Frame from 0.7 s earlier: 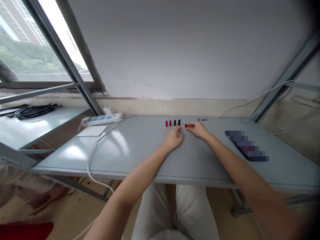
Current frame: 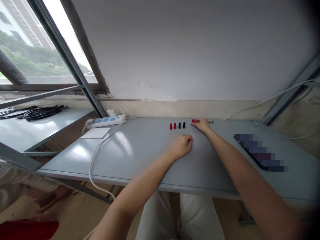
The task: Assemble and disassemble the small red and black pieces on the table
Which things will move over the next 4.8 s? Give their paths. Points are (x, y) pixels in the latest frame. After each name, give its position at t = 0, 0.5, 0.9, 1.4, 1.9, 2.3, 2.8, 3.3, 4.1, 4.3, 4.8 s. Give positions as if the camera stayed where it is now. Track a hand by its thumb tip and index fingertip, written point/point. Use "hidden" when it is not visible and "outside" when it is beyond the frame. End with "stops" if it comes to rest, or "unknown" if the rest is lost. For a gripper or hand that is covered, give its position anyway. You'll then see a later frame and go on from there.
small black piece: (184, 125) (184, 125) (184, 125) (184, 125) (185, 125) (188, 135) (189, 133) (189, 132) (187, 132) (186, 132) (189, 137)
left hand: (190, 141)/(193, 142) (191, 142)/(194, 143) (189, 141)/(191, 143) (185, 140)/(184, 142) (184, 139)/(184, 141) (184, 135)/(185, 133) (187, 131)/(187, 131) (185, 130)/(186, 130) (183, 129)/(184, 131) (184, 131)/(185, 132) (191, 138)/(190, 138)
right hand: (192, 124)/(193, 124) (193, 125)/(193, 125) (195, 126)/(197, 128) (185, 131)/(185, 130) (184, 130)/(184, 130) (189, 139)/(190, 139) (191, 135)/(193, 138) (192, 131)/(195, 137) (195, 137)/(195, 137) (196, 136)/(196, 136) (189, 142)/(190, 142)

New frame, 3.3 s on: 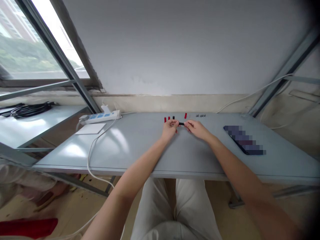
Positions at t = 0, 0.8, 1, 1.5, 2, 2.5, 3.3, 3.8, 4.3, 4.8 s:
small black piece: (182, 124) (180, 125) (179, 125) (182, 129) (188, 119) (188, 119) stops
left hand: (178, 122)/(179, 123) (176, 122)/(177, 124) (177, 123)/(178, 124) (184, 130)/(183, 130) (180, 130)/(181, 131) (181, 131)/(182, 133) (182, 132)/(182, 133) (182, 133)/(182, 134) (182, 132)/(182, 130) (175, 127)/(173, 115)
right hand: (185, 123)/(187, 129) (188, 129)/(188, 129) (189, 128)/(189, 128) (182, 134)/(183, 134) (187, 121)/(189, 122) (187, 120)/(189, 121) (185, 119)/(187, 120) (190, 121)/(189, 121) (188, 121)/(190, 122) (188, 126)/(188, 128)

